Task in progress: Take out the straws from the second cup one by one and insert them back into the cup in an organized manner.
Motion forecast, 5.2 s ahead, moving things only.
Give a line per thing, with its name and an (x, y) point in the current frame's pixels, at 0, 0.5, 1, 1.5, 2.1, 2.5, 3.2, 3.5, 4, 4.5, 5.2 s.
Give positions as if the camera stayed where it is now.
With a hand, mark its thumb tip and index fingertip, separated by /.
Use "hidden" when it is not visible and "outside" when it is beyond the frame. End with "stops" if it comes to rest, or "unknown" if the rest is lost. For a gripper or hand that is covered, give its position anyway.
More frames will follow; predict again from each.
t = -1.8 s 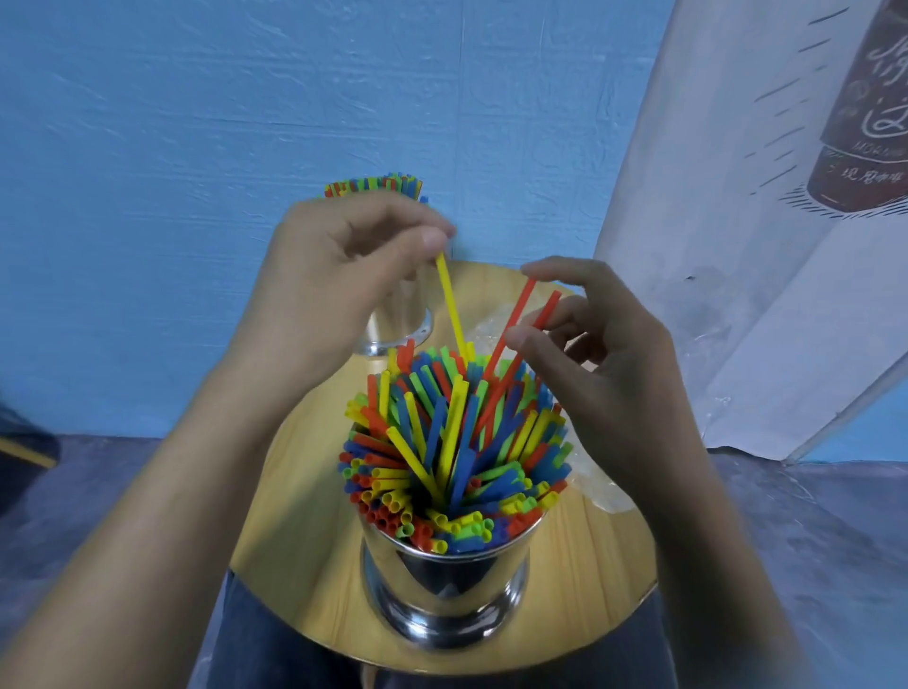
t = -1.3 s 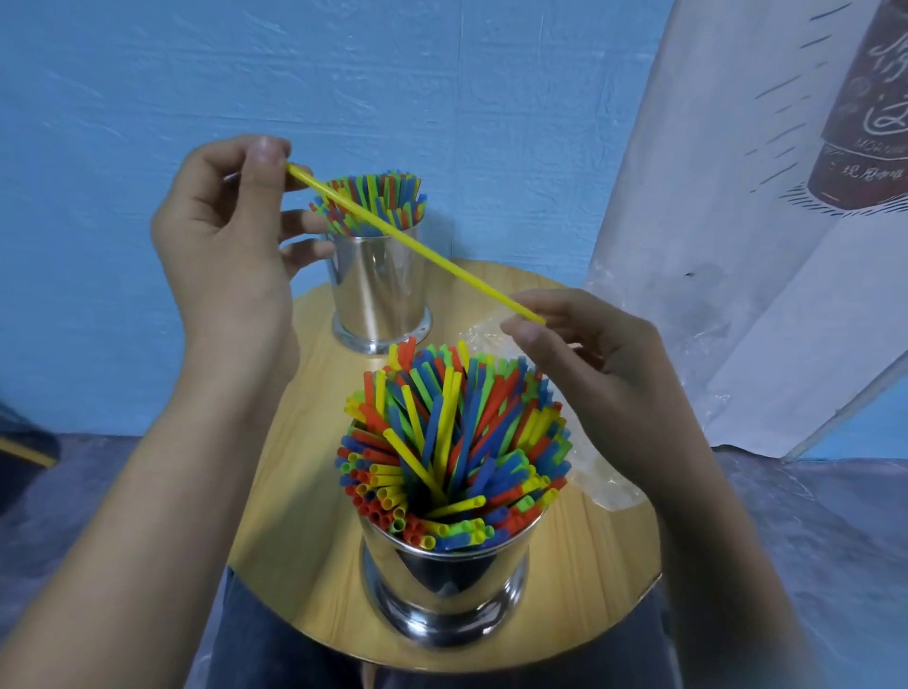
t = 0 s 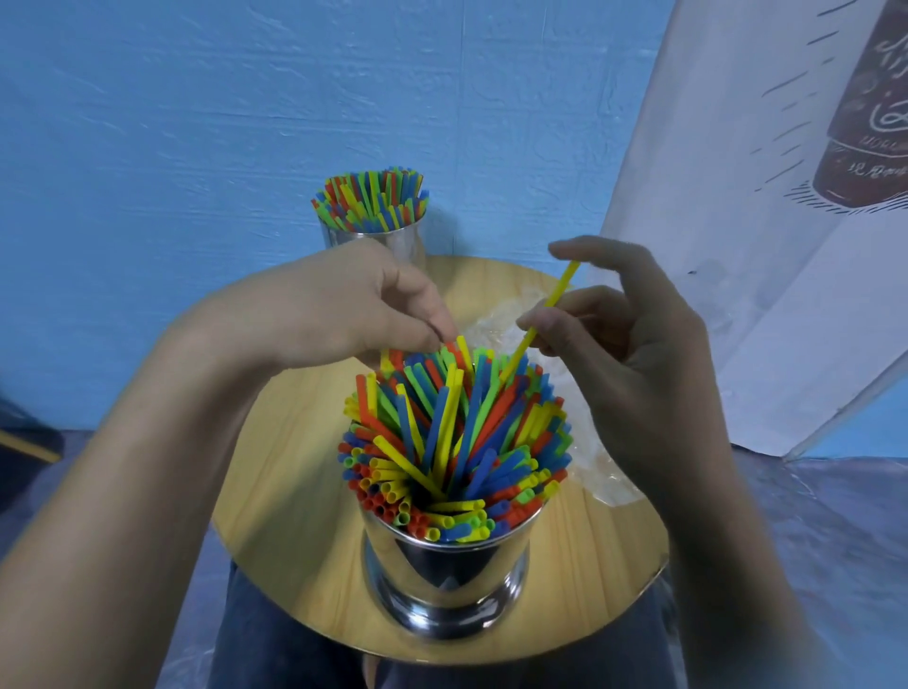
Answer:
green straw: hidden (435, 274) (387, 240) (561, 262) (539, 326) hidden hidden hidden hidden hidden hidden
green straw: hidden hidden hidden hidden hidden hidden (385, 250) (511, 269) (614, 303) hidden hidden
left hand: (442, 339)/(460, 339) (384, 155)/(406, 140) (271, 137)/(278, 128) (397, 288)/(417, 279) (457, 351)/(449, 353) (463, 326)/(446, 340) (249, 127)/(269, 157) (351, 232)/(361, 256) (472, 343)/(490, 350) (470, 321)/(476, 332) (488, 310)/(485, 308)
right hand: (539, 313)/(551, 262) (505, 345)/(490, 335) (505, 342)/(489, 322) (658, 253)/(634, 247) (551, 290)/(542, 292) (516, 325)/(498, 325) (505, 333)/(482, 323) (586, 285)/(581, 269) (689, 243)/(649, 245) (507, 341)/(495, 348) (498, 333)/(488, 354)

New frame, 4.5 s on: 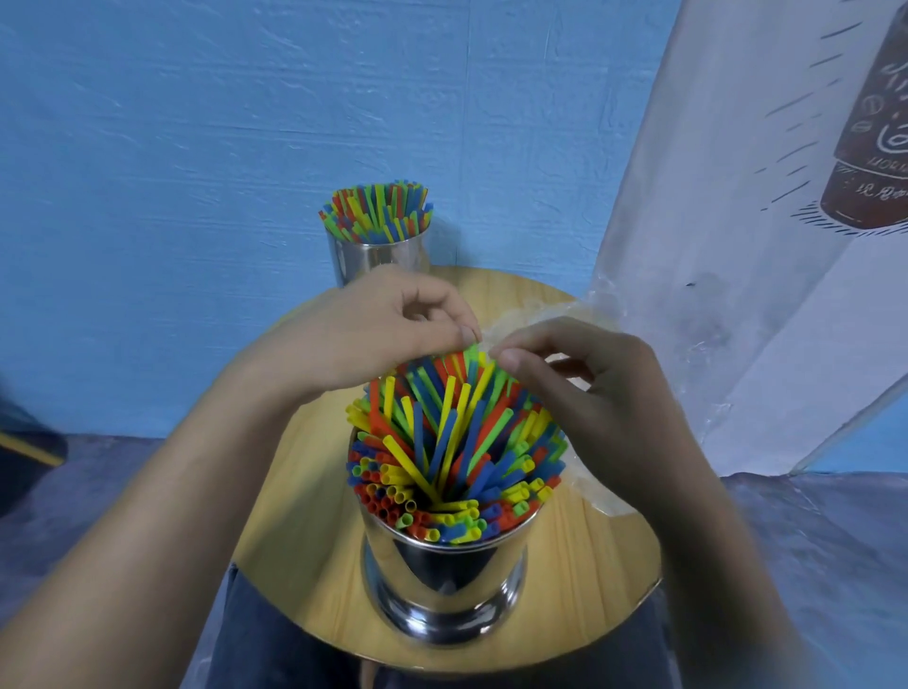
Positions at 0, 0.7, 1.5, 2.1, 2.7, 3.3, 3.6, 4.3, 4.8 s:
green straw: hidden (484, 345) (421, 271) (557, 279) (645, 300) (507, 370) (506, 368) hidden hidden
red straw: hidden hidden hidden hidden (468, 354) (456, 218) (557, 273) (536, 320) hidden
steel cup of colorful straws: (447, 524) (447, 524) (447, 524) (447, 524) (447, 524) (447, 524) (447, 524) (447, 524) (455, 496)
left hand: (472, 331)/(478, 343) (489, 321)/(487, 319) (343, 171)/(356, 188) (437, 310)/(437, 313) (472, 334)/(474, 342) (307, 169)/(316, 188) (401, 251)/(411, 270) (467, 351)/(473, 359) (433, 336)/(430, 348)
right hand: (507, 351)/(496, 358) (498, 343)/(489, 363) (507, 337)/(494, 329) (625, 278)/(614, 266) (735, 262)/(698, 273) (523, 327)/(517, 331) (613, 283)/(589, 270) (521, 341)/(549, 253) (545, 329)/(509, 336)

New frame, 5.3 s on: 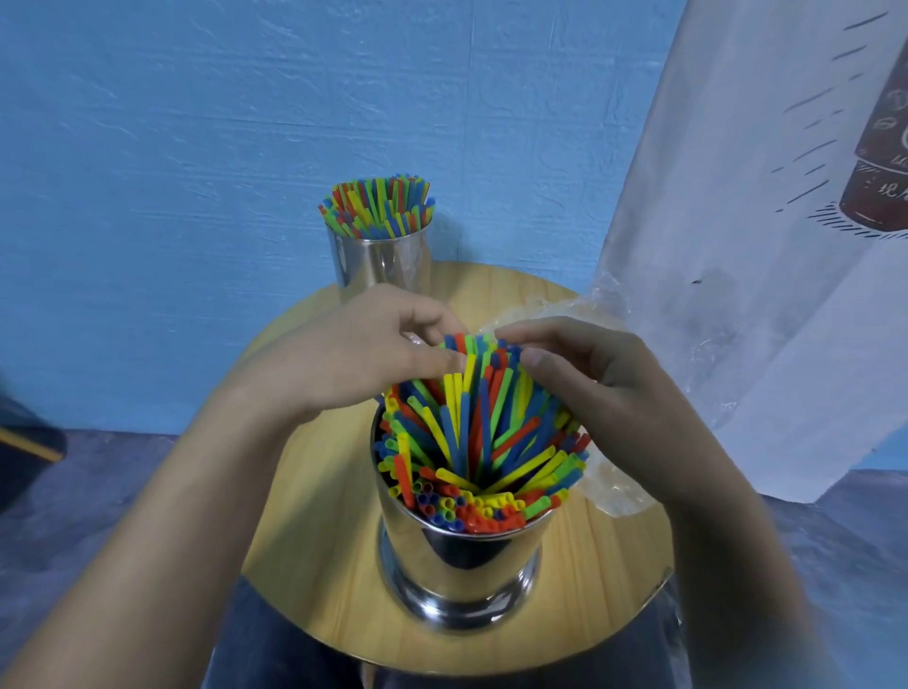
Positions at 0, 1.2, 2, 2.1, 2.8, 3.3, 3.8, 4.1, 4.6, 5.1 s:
blue straw: hidden hidden (498, 368) (500, 368) (512, 370) (448, 270) (459, 260) (615, 277) (547, 332) hidden
steel cup of colorful straws: (464, 511) (469, 530) stops
left hand: (468, 357)/(477, 361) (473, 376)/(482, 368) (502, 357)/(499, 361) (504, 360)/(498, 362) (503, 362)/(508, 353) (420, 215)/(439, 221) (353, 212)/(360, 225) (447, 313)/(455, 299) (460, 368)/(467, 363) (473, 363)/(480, 362)
right hand: (530, 351)/(496, 346) (522, 366)/(503, 343) (516, 360)/(501, 367) (512, 358)/(500, 367) (517, 344)/(518, 356) (521, 343)/(520, 327) (548, 314)/(527, 292) (694, 246)/(663, 257) (536, 334)/(542, 284) (519, 353)/(504, 361)

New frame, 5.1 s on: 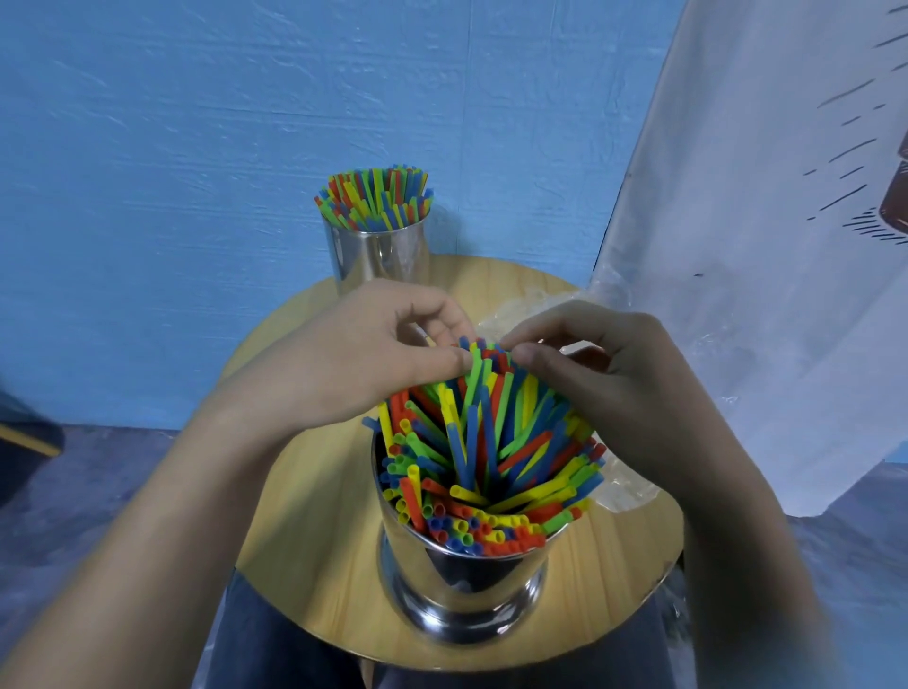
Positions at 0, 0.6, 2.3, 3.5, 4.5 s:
yellow straw: hidden (458, 306) (593, 311) hidden hidden
yellow straw: hidden hidden hidden (449, 241) (542, 341)
left hand: (472, 358)/(479, 356) (442, 235)/(446, 240) (449, 347)/(437, 365) (293, 168)/(312, 181) (344, 137)/(367, 162)
right hand: (519, 347)/(503, 356) (521, 347)/(503, 356) (632, 272)/(606, 274) (562, 307)/(534, 310) (544, 314)/(555, 296)

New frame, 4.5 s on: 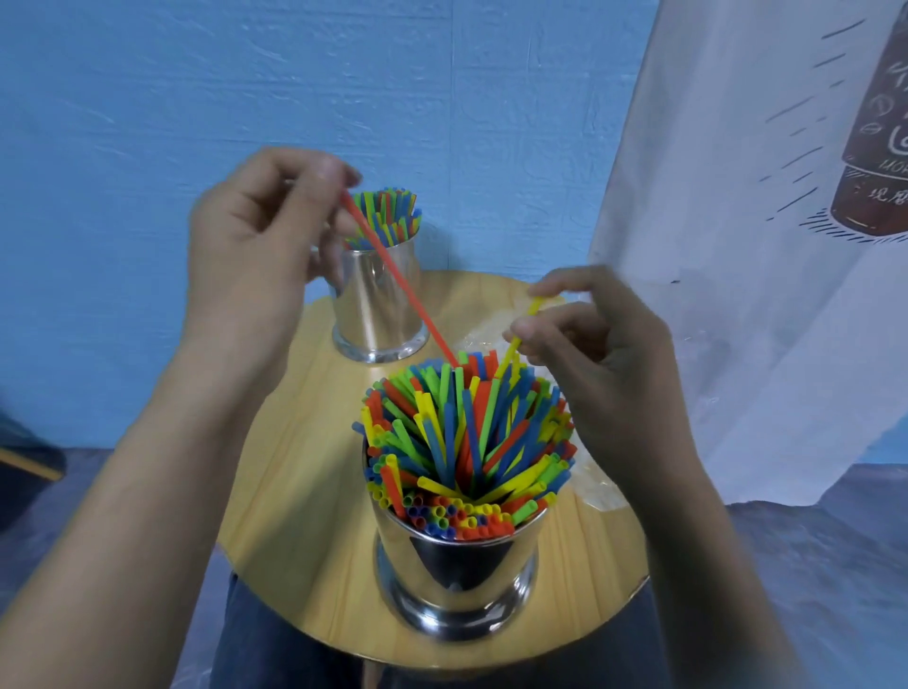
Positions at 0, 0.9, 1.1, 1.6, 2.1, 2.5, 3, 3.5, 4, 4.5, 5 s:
red straw: (400, 278) (456, 305) (492, 303) (605, 295) (485, 367) hidden hidden hidden hidden hidden hidden
steel cup of colorful straws: (458, 521) (458, 521) (458, 521) (458, 521) (458, 521) (458, 521) (438, 530) (442, 519) stops
left hand: (330, 168)/(351, 189) (336, 272)/(357, 286) (355, 292)/(373, 306) (430, 358)/(460, 350) (452, 383)/(471, 348) (439, 368)/(460, 384) (463, 421)/(477, 381) (469, 382)/(459, 376) (448, 367)/(467, 359) (464, 374)/(466, 372) (444, 371)/(466, 370)
right hand: (518, 320)/(526, 303) (556, 313)/(545, 310) (574, 315)/(556, 293) (705, 227)/(651, 245) (489, 334)/(485, 333) (524, 345)/(500, 349) (511, 365)/(482, 369) (521, 353)/(497, 351) (529, 350)/(496, 355) (533, 351)/(496, 358) (541, 356)/(504, 357)

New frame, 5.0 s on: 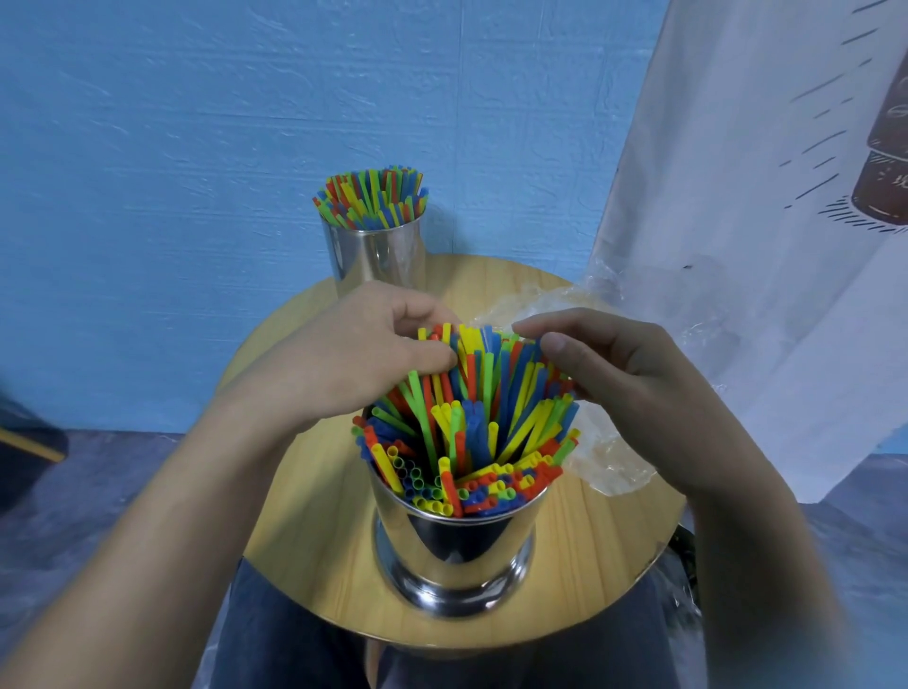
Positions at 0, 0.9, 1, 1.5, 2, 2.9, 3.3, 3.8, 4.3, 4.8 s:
yellow straw: hidden hidden hidden (491, 397) (491, 397) (498, 354) (427, 244) (568, 276) (577, 317) (492, 394)
left hand: (454, 352)/(477, 352) (470, 357)/(466, 355) (468, 352)/(462, 354) (462, 366)/(467, 330) (489, 370)/(503, 334) (521, 337)/(507, 330) (371, 184)/(376, 191) (429, 305)/(437, 318) (432, 329)/(454, 332) (464, 326)/(463, 315)
right hand: (555, 337)/(516, 338) (521, 345)/(486, 349) (523, 346)/(491, 348) (526, 338)/(507, 332) (511, 359)/(505, 359) (519, 285)/(516, 287) (499, 339)/(488, 342) (647, 256)/(617, 268) (623, 260)/(598, 265) (509, 341)/(496, 343)

